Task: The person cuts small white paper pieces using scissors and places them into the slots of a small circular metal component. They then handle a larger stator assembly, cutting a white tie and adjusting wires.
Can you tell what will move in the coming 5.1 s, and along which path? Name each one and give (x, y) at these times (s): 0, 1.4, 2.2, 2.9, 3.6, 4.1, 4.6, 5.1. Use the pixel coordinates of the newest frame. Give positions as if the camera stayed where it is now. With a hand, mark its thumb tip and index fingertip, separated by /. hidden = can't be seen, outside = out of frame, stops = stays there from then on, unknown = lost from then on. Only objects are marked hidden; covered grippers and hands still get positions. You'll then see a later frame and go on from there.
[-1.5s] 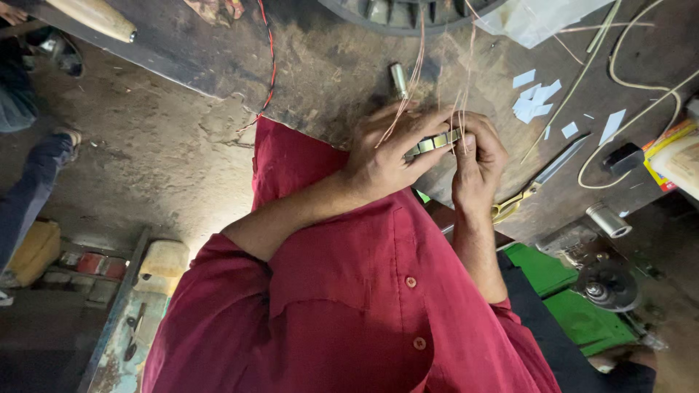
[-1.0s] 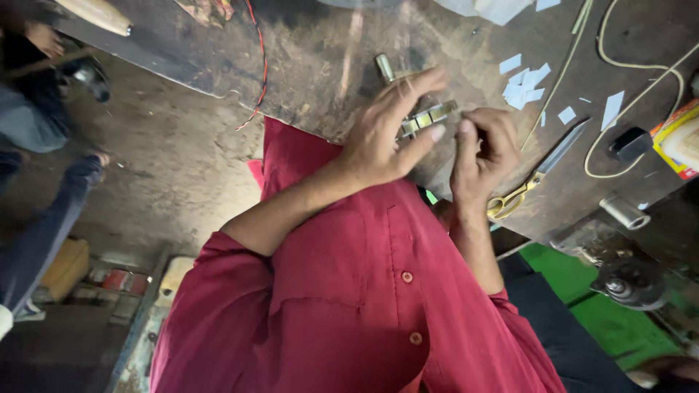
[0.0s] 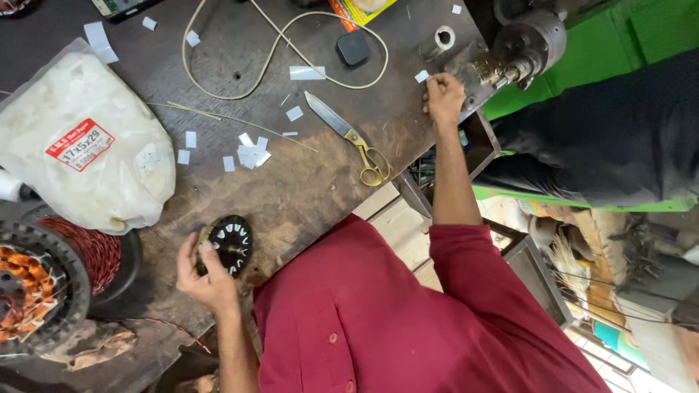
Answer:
small black stator with white paper inserts: (227, 245) (444, 279) hidden hidden hidden hidden hidden hidden
stator with orange copper windings: (17, 293) (17, 293) (17, 293) (17, 293) outside (194, 258) (171, 305) (189, 280)
grey plastic wire spool: (52, 282) (52, 282) (52, 282) (52, 282) (19, 248) (192, 250) (183, 282) (183, 282)
left hand: (205, 245)/(192, 234) (429, 300)/(455, 299) (398, 231)/(404, 214) (229, 317)/(217, 303) (263, 273)/(259, 268) (238, 351)/(238, 341) (203, 301)/(185, 301) (220, 266)/(186, 247)
right hand: (430, 74)/(429, 77) (446, 275)/(444, 270) (523, 193)/(523, 185) (224, 256)/(212, 246) (105, 207)/(75, 167) (258, 230)/(231, 196) (232, 258)/(220, 261) (217, 246)/(216, 242)

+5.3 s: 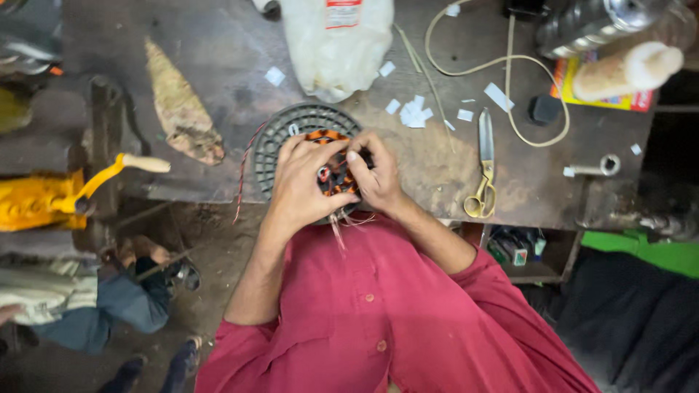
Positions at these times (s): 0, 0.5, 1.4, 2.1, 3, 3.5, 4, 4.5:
brass-handled scissors: (486, 170) (486, 170) (486, 170) (484, 171) (443, 214) (439, 212) (484, 203) (461, 217)
short cream insulation sleeve: (408, 51) (408, 51) (407, 80) (416, 182) (439, 185) (432, 184) (420, 139) hidden
left hand: (354, 195)/(343, 147) (343, 168)/(338, 164) (302, 223)/(297, 216) (411, 196)/(409, 197) (420, 190)/(422, 194) (415, 186)/(417, 191) (418, 155)/(418, 151) (404, 143)/(407, 135)
right hand: (353, 153)/(356, 152) (444, 100)/(445, 102) (421, 102)/(422, 101) (470, 206)/(481, 195) (454, 241)/(449, 243) (439, 238)/(443, 242) (481, 227)/(481, 237) (463, 241)/(463, 249)

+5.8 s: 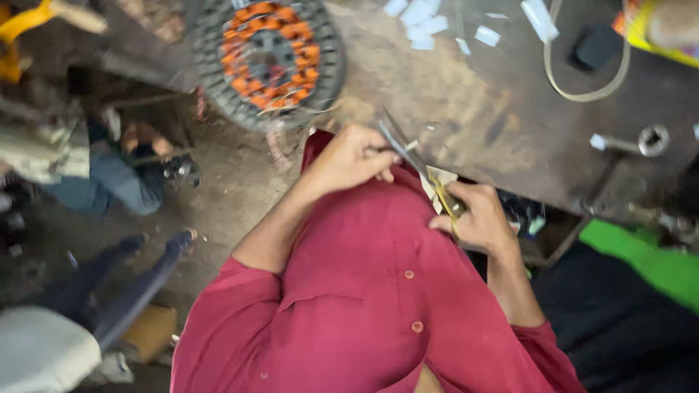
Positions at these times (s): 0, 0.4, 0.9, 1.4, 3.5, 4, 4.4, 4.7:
brass-handled scissors: (429, 177) (306, 182) (233, 80) outside hidden outside stops
short cream insulation sleeve: (406, 146) (290, 142) (140, 137) hidden hidden hidden hidden hidden
left hand: (393, 157)/(400, 157) (253, 221)/(254, 207) (141, 143)/(141, 133) outside outside outside outside outside
right hand: (430, 224)/(447, 201) (336, 215)/(338, 183) (243, 127)/(255, 135) outside unknown

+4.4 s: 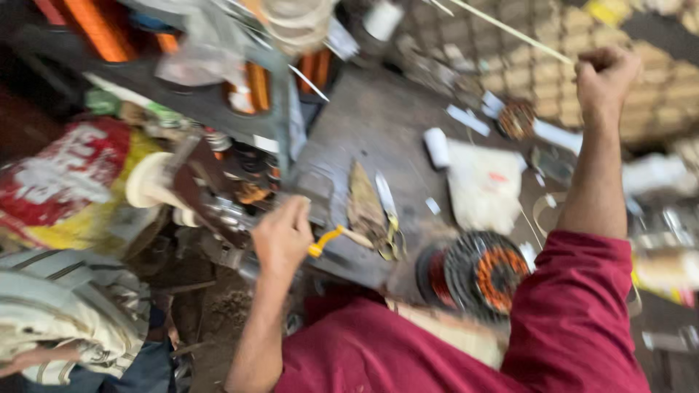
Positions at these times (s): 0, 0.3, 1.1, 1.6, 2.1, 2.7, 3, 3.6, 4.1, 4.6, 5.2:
brass-handled scissors: (391, 218) (391, 218) (391, 218) (391, 218) (390, 220) (403, 314) outside (492, 378) (491, 383) (478, 390) (514, 379)
long cream insulation sleeve: (513, 33) (588, 109) (492, 273) (471, 325) (535, 206) (556, 213) (452, 341) (458, 342) (469, 346) (466, 349) (458, 330)
left hand: (304, 206)/(302, 201) (295, 203)/(291, 196) (429, 330)/(428, 326) (471, 339)/(464, 328) (439, 349)/(447, 341) (432, 353)/(437, 358) (437, 361)/(439, 355) (455, 386)/(453, 385) outside/(457, 389) outside (448, 368)/(447, 364)
right hand: (583, 59)/(577, 49) outside (491, 344)/(488, 324) (458, 356)/(468, 329) (381, 245)/(390, 230) (428, 330)/(421, 343) outside outside outside outside outside

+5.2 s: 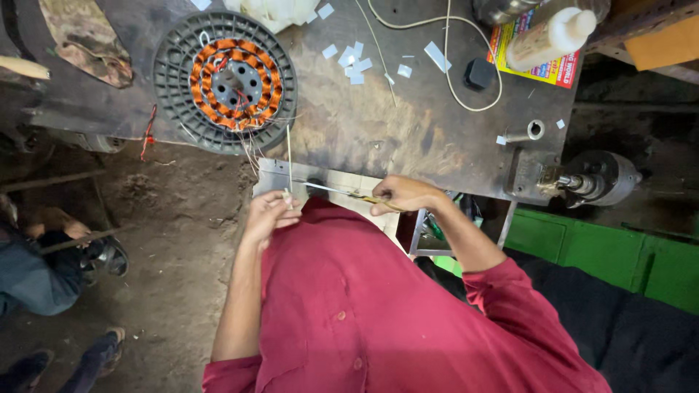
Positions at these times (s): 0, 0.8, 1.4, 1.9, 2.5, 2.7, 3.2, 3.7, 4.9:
brass-handled scissors: (356, 195) (347, 184) (342, 193) (330, 200) (319, 200) (319, 208) (346, 213) (442, 146) (432, 130)
long cream insulation sleeve: (289, 158) (307, 166) (306, 173) (300, 180) (307, 163) (314, 160) (352, 125) (398, 33) (398, 33)
left hand: (287, 199)/(290, 196) (302, 195)/(306, 195) (296, 204)/(302, 204) (281, 212)/(287, 209) (278, 214)/(286, 209) (279, 217)/(287, 210) (315, 205)/(324, 198) (386, 231)/(403, 225) (334, 199)/(347, 175)
right hand: (372, 216)/(392, 206) (360, 202)/(377, 193) (359, 214)/(379, 203) (349, 224)/(369, 210) (333, 219)/(350, 213) (338, 227)/(355, 217) (360, 243)/(379, 233) (428, 177)/(443, 177) (359, 140)/(358, 127)

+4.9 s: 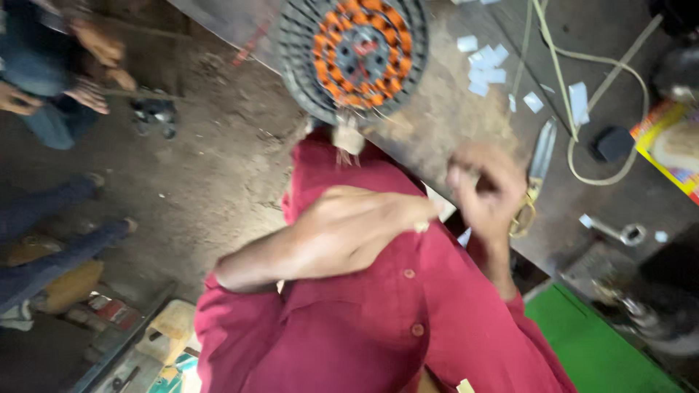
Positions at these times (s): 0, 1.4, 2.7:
left hand: (406, 238)/(432, 225) (339, 84)/(363, 67) (362, 73)/(377, 21)
right hand: (454, 168)/(462, 155) (373, 119)/(369, 98) (407, 75)/(414, 70)

